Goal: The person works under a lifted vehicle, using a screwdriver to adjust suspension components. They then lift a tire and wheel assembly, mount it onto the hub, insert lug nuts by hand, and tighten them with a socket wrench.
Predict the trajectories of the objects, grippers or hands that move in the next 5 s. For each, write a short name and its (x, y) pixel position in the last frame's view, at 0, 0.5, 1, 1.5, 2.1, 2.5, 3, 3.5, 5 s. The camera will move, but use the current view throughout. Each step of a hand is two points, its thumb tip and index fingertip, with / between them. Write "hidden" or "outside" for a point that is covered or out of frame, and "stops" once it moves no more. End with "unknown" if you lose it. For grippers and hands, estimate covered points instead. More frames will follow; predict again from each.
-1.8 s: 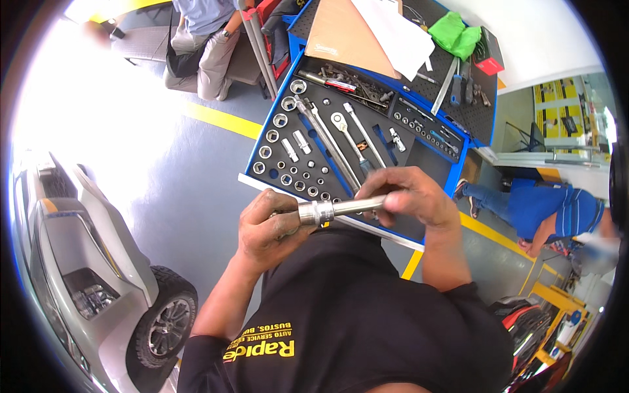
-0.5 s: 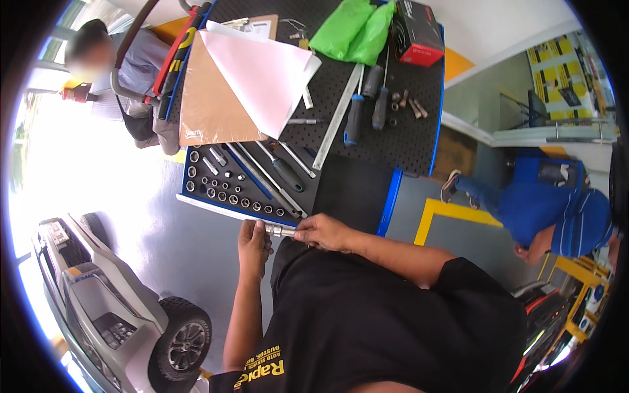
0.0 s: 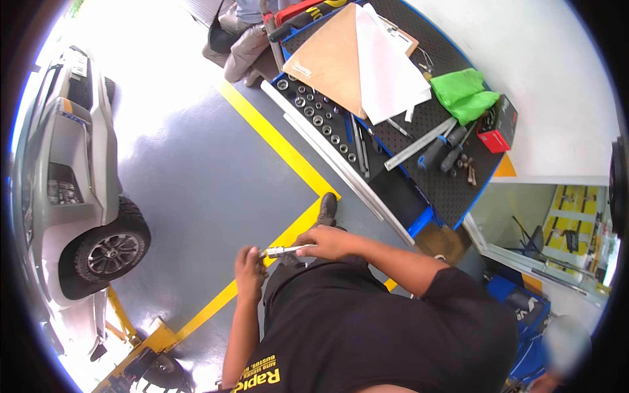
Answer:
chrome socket with extension bar: (288, 251) (240, 288) (205, 295) (123, 278) (109, 260) (106, 263) (108, 256) stops
handful of chrome lug nuts: hidden (239, 365) (197, 366) (145, 339) (126, 277) (135, 265) (144, 263) stops
left hand: (251, 250)/(258, 252) (222, 358)/(229, 357) (188, 362)/(190, 362) (140, 333)/(143, 334) (122, 271)/(126, 274) (131, 259)/(135, 261) (141, 258)/(144, 261) stops
right hand: (298, 253)/(298, 246) (246, 296)/(248, 288) (210, 301)/(217, 298) (127, 282)/(127, 276) (112, 265)/(113, 261) (108, 265)/(109, 264) (109, 258)/(112, 256) stops

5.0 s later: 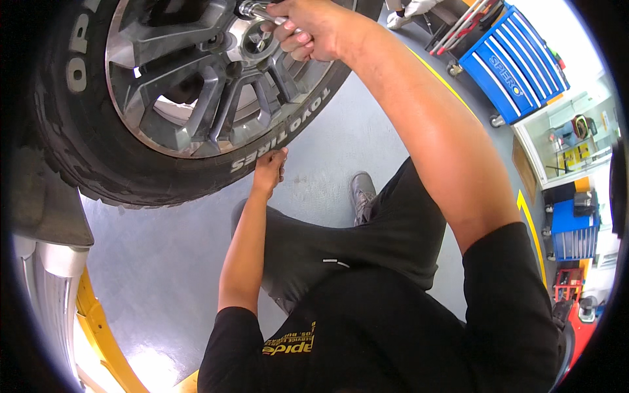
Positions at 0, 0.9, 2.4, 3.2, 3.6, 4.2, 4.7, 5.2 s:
chrome socket with extension bar: (267, 15) hidden (275, 73) (269, 76) (277, 78) (272, 69) (276, 68) (279, 71)
handful of chrome lug nuts: (281, 171) (277, 172) hidden hidden (285, 137) (293, 131) stops
left hand: (286, 151)/(284, 163) (283, 146)/(286, 153) (294, 142)/(290, 131) (285, 144)/(281, 132) (289, 138)/(289, 126) (294, 132)/(295, 116) stops
right hand: (266, 15)/(266, 31) (263, 22)/(264, 30) (281, 91)/(284, 84) (273, 92)/(278, 91) (282, 77)/(278, 86) (278, 71)/(287, 82) (281, 76)/(288, 82) (278, 68)/(276, 85)

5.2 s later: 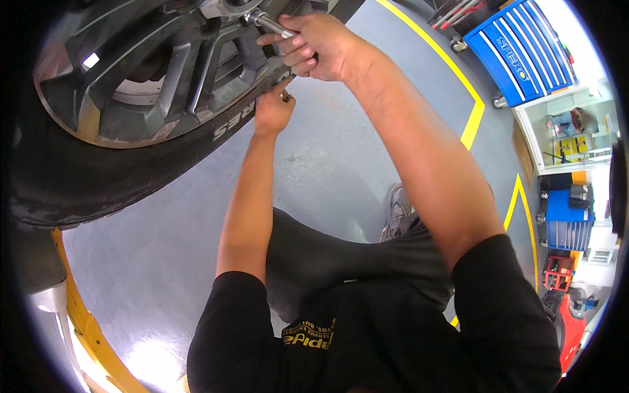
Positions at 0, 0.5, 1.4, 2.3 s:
right hand: (274, 23)/(270, 45) (274, 22)/(286, 33) (266, 23)/(285, 36) (266, 21)/(275, 46)

